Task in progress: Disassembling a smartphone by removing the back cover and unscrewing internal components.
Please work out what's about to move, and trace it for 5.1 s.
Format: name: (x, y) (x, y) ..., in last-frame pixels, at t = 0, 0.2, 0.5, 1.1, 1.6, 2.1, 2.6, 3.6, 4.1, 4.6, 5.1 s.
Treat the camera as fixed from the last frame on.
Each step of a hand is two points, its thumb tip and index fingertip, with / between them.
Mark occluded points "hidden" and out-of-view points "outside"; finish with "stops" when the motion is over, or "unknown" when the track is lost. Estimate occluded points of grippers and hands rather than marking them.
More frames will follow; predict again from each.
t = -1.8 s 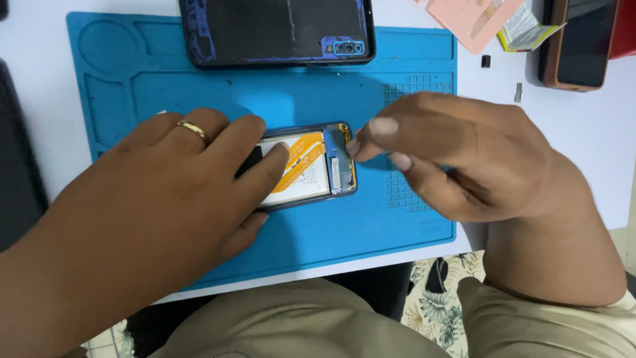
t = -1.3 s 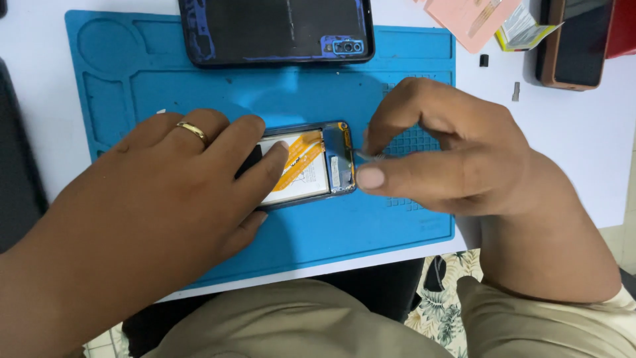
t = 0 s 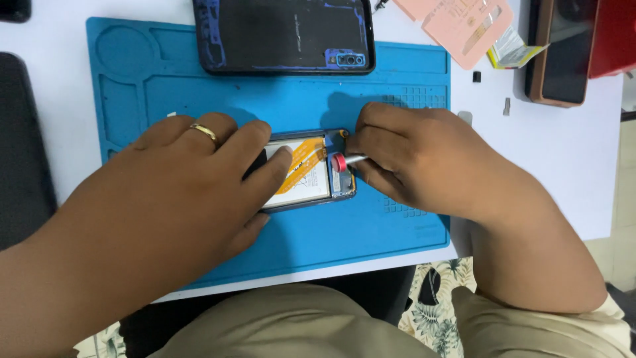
red-capped precision screwdriver: (351, 159) (345, 156) (343, 150) (397, 94) (381, 60) (465, 100) (400, 141) (399, 146) (389, 169) (377, 171) (401, 163)
left hand: (256, 218)/(266, 162) (255, 207)/(260, 163) (250, 208)/(261, 167) (252, 207)/(270, 165) (245, 199)/(259, 174) (245, 207)/(265, 164) (253, 208)/(259, 163) (252, 207)/(263, 166) (253, 202)/(255, 165) (253, 204)/(257, 164) (252, 206)/(260, 161)
right hand: (359, 161)/(355, 147) (354, 159)/(358, 147) (353, 157)/(363, 148) (385, 103)/(385, 98) (346, 59)/(378, 44) (510, 87)/(422, 62) (377, 154)/(406, 84) (378, 161)/(401, 112) (362, 185)/(367, 184) (378, 178)/(371, 186) (399, 169)/(373, 178)

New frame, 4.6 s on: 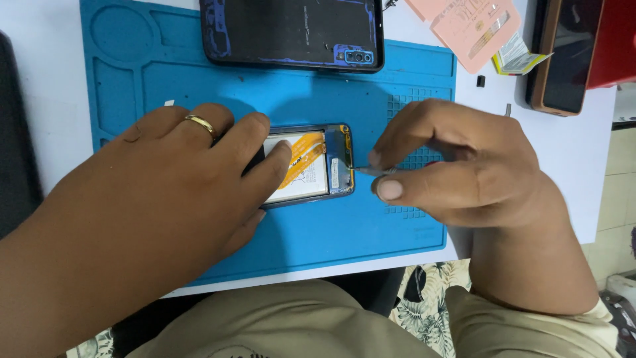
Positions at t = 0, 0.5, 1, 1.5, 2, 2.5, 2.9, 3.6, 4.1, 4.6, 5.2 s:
red-capped precision screwdriver: (388, 172) (415, 165) (390, 175) (369, 169) (374, 173) (395, 175) (386, 172) (359, 159) (344, 164) (344, 156) (344, 154)
left hand: (253, 201)/(259, 160) (253, 203)/(262, 156) (250, 209)/(268, 153) (253, 207)/(270, 152) (250, 210)/(265, 154) (249, 205)/(261, 155) (249, 205)/(261, 154) (249, 203)/(261, 152) (250, 213)/(266, 152) (249, 201)/(262, 157) (248, 201)/(272, 152)
right hand: (386, 179)/(382, 188) (410, 171)/(387, 181) (393, 207)/(388, 195) (397, 179)/(385, 170) (387, 194)/(386, 175) (386, 200)/(390, 198) (407, 165)/(394, 143) (361, 171)/(359, 152) (353, 167)/(357, 156) (356, 164)/(362, 156) (359, 167)/(364, 158)

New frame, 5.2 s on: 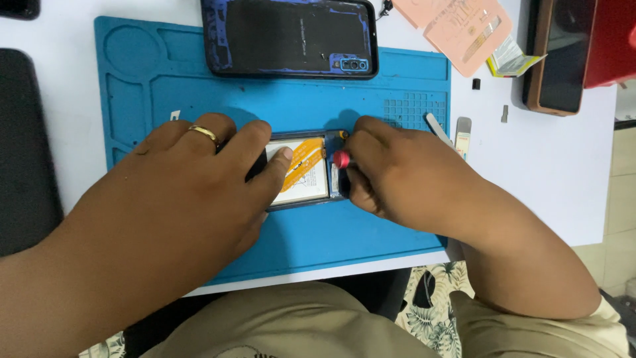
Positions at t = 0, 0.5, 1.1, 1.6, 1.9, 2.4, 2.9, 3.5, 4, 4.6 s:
red-capped precision screwdriver: (344, 159) (407, 70) (435, 59) (402, 161) (389, 175) (361, 187) (361, 185) (359, 186) (359, 189) (358, 193)
left hand: (251, 205)/(273, 157) (251, 207)/(267, 163) (254, 210)/(274, 159) (251, 190)/(248, 158) (248, 187)/(254, 152) (247, 189)/(249, 159) (250, 191)/(254, 157) (248, 189)/(253, 159) stops
right hand: (358, 171)/(362, 162) (391, 75)/(400, 75) (404, 52)/(423, 58) (375, 186)/(426, 91) (367, 193)/(380, 146) (358, 210)/(372, 180) (358, 207)/(374, 173) (355, 209)/(371, 173) (374, 207)/(344, 197) (355, 215)/(352, 192)

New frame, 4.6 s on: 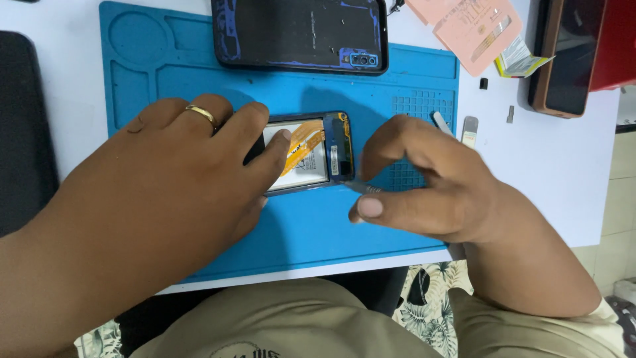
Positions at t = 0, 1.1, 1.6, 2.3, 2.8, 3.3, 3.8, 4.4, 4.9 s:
red-capped precision screwdriver: (368, 189) (372, 192) (381, 190) (356, 188) (355, 189) (363, 195) (372, 192) (370, 199) (417, 147)
left hand: (250, 182)/(259, 149) (245, 183)/(264, 147) (246, 188)/(269, 146) (249, 186)/(279, 137) (247, 189)/(279, 137) (247, 188)/(276, 138) (247, 185)/(278, 135) (246, 187)/(271, 143) (251, 190)/(275, 138)
right hand: (363, 212)/(361, 188) (372, 209)/(364, 216) (390, 191)/(377, 169) (385, 191)/(375, 201) (390, 191)/(378, 202) (391, 200)/(377, 196) (380, 205)/(371, 215) (384, 210)/(383, 180) (400, 171)/(462, 61)

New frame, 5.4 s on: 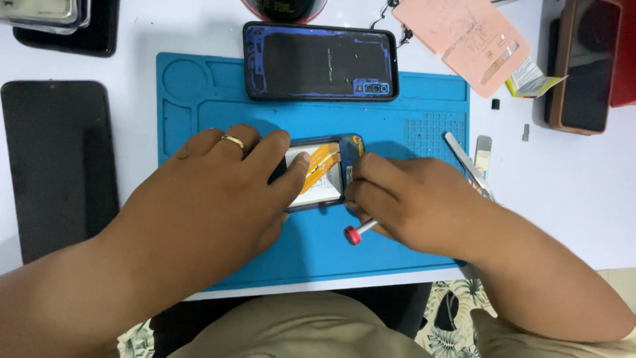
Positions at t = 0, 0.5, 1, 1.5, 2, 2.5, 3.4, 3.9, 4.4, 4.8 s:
red-capped precision screwdriver: (364, 228) (393, 115) (384, 179) (388, 196) (399, 211) (410, 203) (406, 162) hidden hidden hidden
small white label sticker: (349, 175) (349, 175) (349, 175) (349, 187) (350, 190) stops
left hand: (272, 205)/(298, 161) (269, 204)/(296, 159) (271, 196)/(291, 161) (276, 196)/(288, 160) (279, 193)/(316, 168) (306, 238)/(343, 187) (304, 242)/(342, 187) (304, 244)/(338, 190) (306, 244)/(340, 186) (304, 244)/(343, 188)
right hand: (354, 202)/(359, 200) (401, 95)/(394, 95) (363, 175)/(342, 152) (368, 196)/(362, 181) (375, 216)/(357, 204) (397, 205)/(365, 198) (382, 181)/(413, 122) (369, 183)/(358, 164) (373, 169)/(349, 171) (360, 191)/(359, 161)

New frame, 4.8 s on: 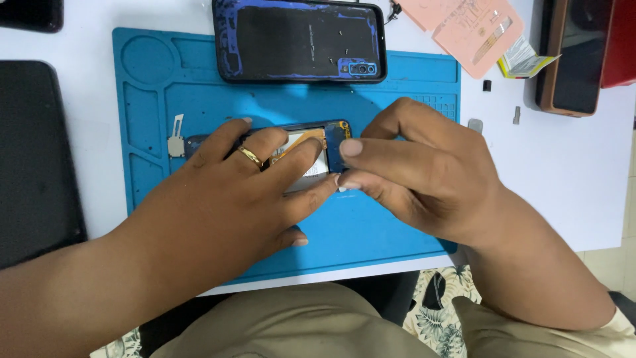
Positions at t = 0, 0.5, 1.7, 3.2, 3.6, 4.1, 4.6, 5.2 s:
red-capped precision screwdriver: hidden hidden (401, 185) (410, 179) (393, 151) (405, 117) (338, 164) (333, 166)
right hand: (350, 181)/(348, 149) (382, 170)/(356, 155) (370, 197)/(367, 157) (376, 172)/(373, 143) (386, 165)/(396, 104) (404, 133)/(399, 68) (339, 164)/(338, 154) (338, 162)/(344, 153)

